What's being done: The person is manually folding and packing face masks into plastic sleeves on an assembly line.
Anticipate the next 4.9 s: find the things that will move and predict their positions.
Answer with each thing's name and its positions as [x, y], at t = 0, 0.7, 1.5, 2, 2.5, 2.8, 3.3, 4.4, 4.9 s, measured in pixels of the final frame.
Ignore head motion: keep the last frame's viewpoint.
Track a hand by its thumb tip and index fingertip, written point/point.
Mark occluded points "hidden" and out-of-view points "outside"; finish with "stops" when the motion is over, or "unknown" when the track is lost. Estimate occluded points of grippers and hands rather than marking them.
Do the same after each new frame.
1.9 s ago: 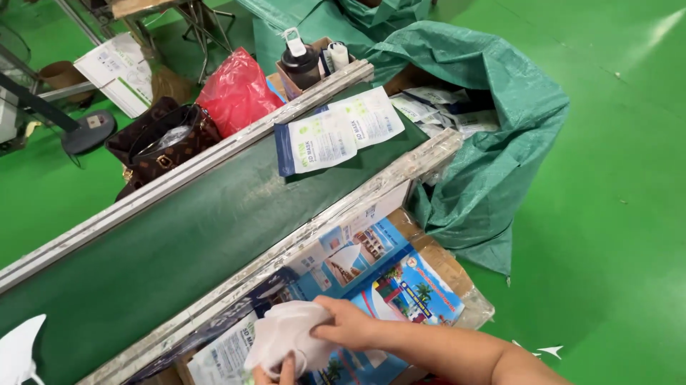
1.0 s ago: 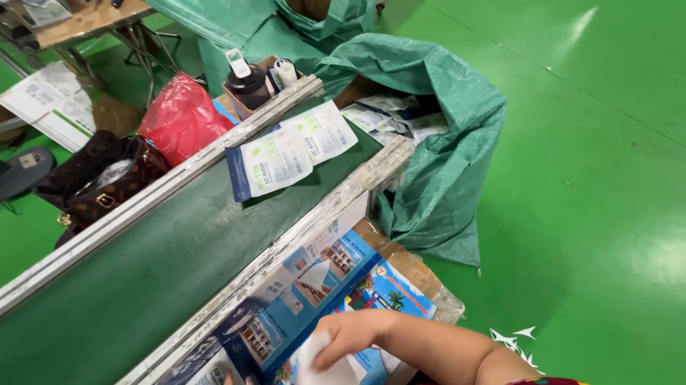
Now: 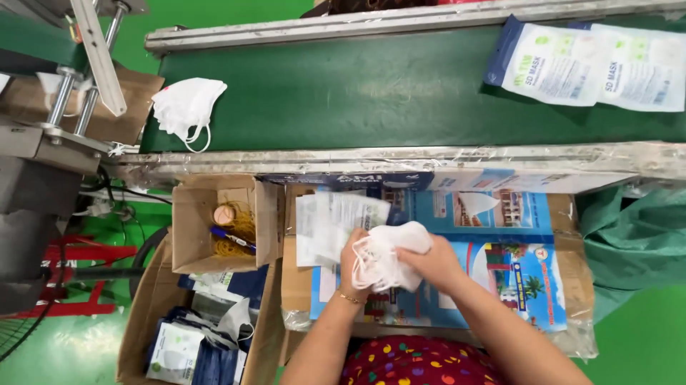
stack of white face masks: [394, 256] [409, 239] [408, 239] hidden hidden hidden hidden hidden hidden
white and navy mask pouch: [352, 222] [375, 235] [373, 253] [376, 251] [383, 264] [534, 95] stops
stack of white face masks: [188, 106] [188, 106] [188, 106] [188, 106] [188, 106] [244, 89] [379, 172] [397, 289] [410, 287]
left hand: [374, 241]/[370, 241] [377, 221]/[373, 201] [377, 221]/[372, 223] [374, 230]/[370, 226] [374, 233]/[374, 231] [298, 123]/[261, 71] [360, 201]/[365, 179] [382, 291]/[379, 269] [390, 284]/[387, 254]
right hand: [396, 258]/[397, 239] [409, 256]/[403, 246] [403, 259]/[396, 247] [404, 264]/[405, 251] [429, 250]/[428, 249] [475, 211]/[463, 196] [429, 223]/[439, 173] [410, 226]/[399, 199] [427, 273]/[411, 246]

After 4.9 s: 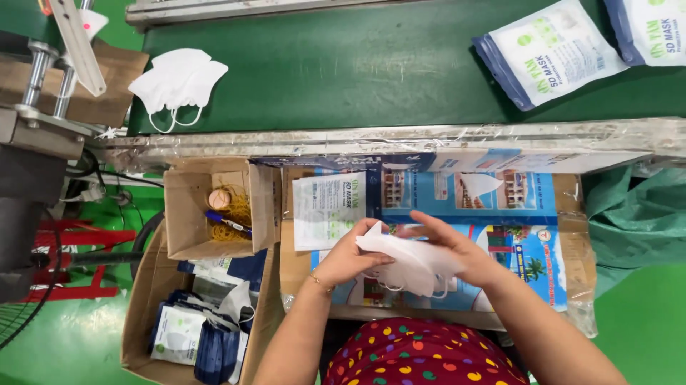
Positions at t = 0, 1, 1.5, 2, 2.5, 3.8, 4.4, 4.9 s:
stack of white face masks: [411, 262] [412, 250] [426, 243] [449, 222] [385, 263] [451, 263] hidden hidden
white and navy mask pouch: [334, 211] [334, 211] [334, 211] [327, 211] [340, 209] [373, 218] [412, 234] [463, 196]
left hand: [390, 261]/[387, 230] [401, 251]/[396, 202] [410, 246]/[421, 215] [371, 215]/[369, 212] [370, 216]/[362, 216] [369, 206]/[364, 199] [372, 210]/[362, 209] unknown
right hand: [428, 249]/[411, 222] [413, 253]/[417, 220] [421, 243]/[416, 226] [466, 219]/[461, 213] [400, 249]/[400, 226] [401, 251]/[396, 238] [405, 254]/[403, 244] [407, 240]/[403, 234]

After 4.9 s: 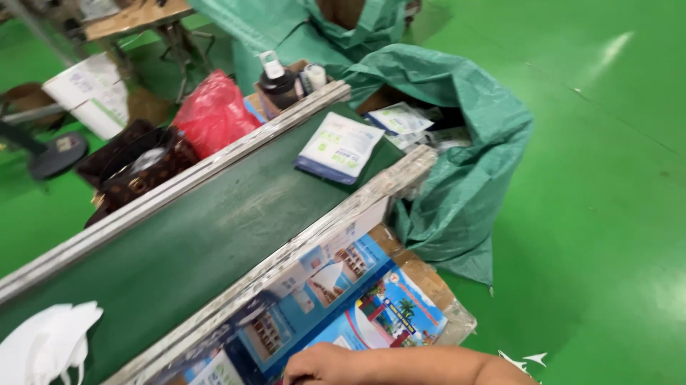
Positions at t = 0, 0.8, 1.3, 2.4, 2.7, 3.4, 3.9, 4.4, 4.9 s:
white and navy mask pouch: [301, 324] [313, 226] [310, 183] [310, 183] [310, 183] [310, 183] [310, 183] hidden hidden
stack of white face masks: [48, 342] [48, 342] [59, 336] [300, 374] [312, 380] [302, 345] outside [304, 360] outside
white and navy mask pouch: [214, 371] [214, 371] [214, 371] [214, 371] [214, 371] outside outside outside outside
right hand: outside [346, 272]/[338, 265] [325, 356]/[318, 347] outside/[302, 362] outside/[300, 374] [329, 353]/[304, 345] [313, 380]/[299, 359] [309, 379]/[303, 377] outside

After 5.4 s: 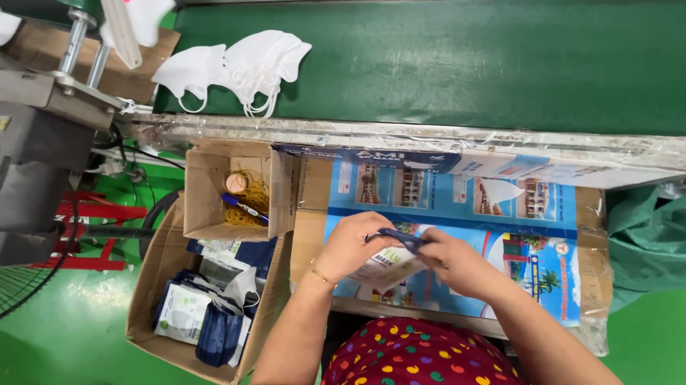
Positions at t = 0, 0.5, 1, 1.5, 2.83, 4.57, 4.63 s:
bundle of empty mask pouches: [230, 253] [230, 253] [230, 253] [217, 232] [346, 249] [340, 212] [341, 210]
left hand: [396, 241]/[391, 231] [377, 247]/[376, 240] [238, 250]/[239, 250] [232, 236]/[241, 242] [320, 235]/[345, 223] [338, 230]/[325, 216] [336, 227]/[325, 218]
right hand: [425, 263]/[418, 254] [439, 234]/[431, 226] [393, 223]/[391, 206] [352, 243]/[342, 224] [402, 256]/[395, 252] [571, 217]/[572, 216] [536, 214]/[538, 214]

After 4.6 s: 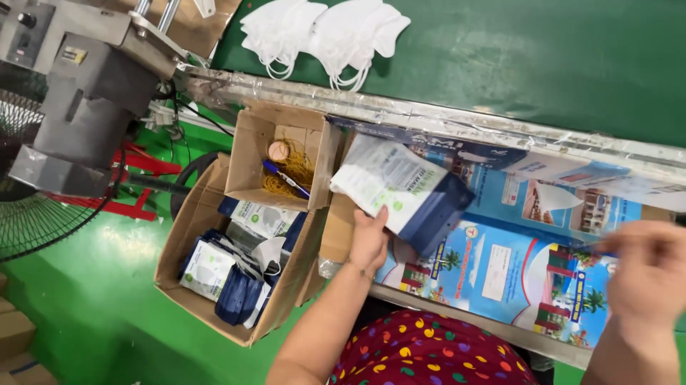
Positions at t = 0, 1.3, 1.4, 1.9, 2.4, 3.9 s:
bundle of empty mask pouches: [401, 195] [401, 194] [408, 198] [418, 189] stops
stack of white face masks: [359, 35] [359, 35] [420, 39] [472, 172] [470, 238] [471, 232]
left hand: [386, 211]/[375, 200] [382, 98]/[372, 57] [427, 83]/[421, 28] [448, 193]/[460, 178] [455, 251]/[489, 198] [448, 252]/[472, 201]
right hand: [619, 240]/[620, 241] [437, 242]/[450, 208] [439, 248]/[449, 213] [515, 233]/[517, 193] [460, 256]/[494, 214] [459, 252]/[499, 211]

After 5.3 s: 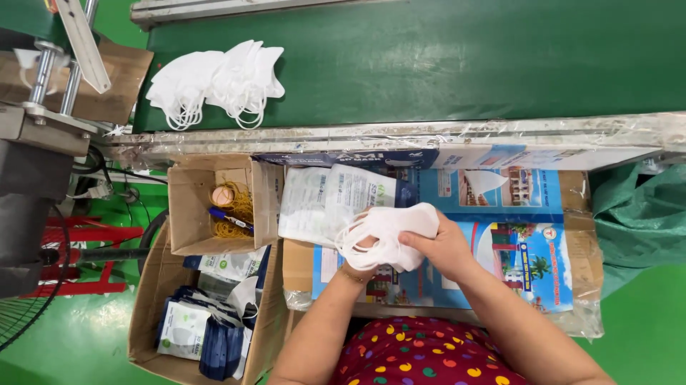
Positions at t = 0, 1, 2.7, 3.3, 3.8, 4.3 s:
white and navy mask pouch: [364, 198] [389, 249] hidden hidden [564, 42] [564, 42]
stack of white face masks: [248, 78] [248, 78] hidden hidden [537, 217] [490, 259]
left hand: [402, 235]/[393, 218] [390, 225]/[386, 220] [438, 157]/[434, 162] unknown

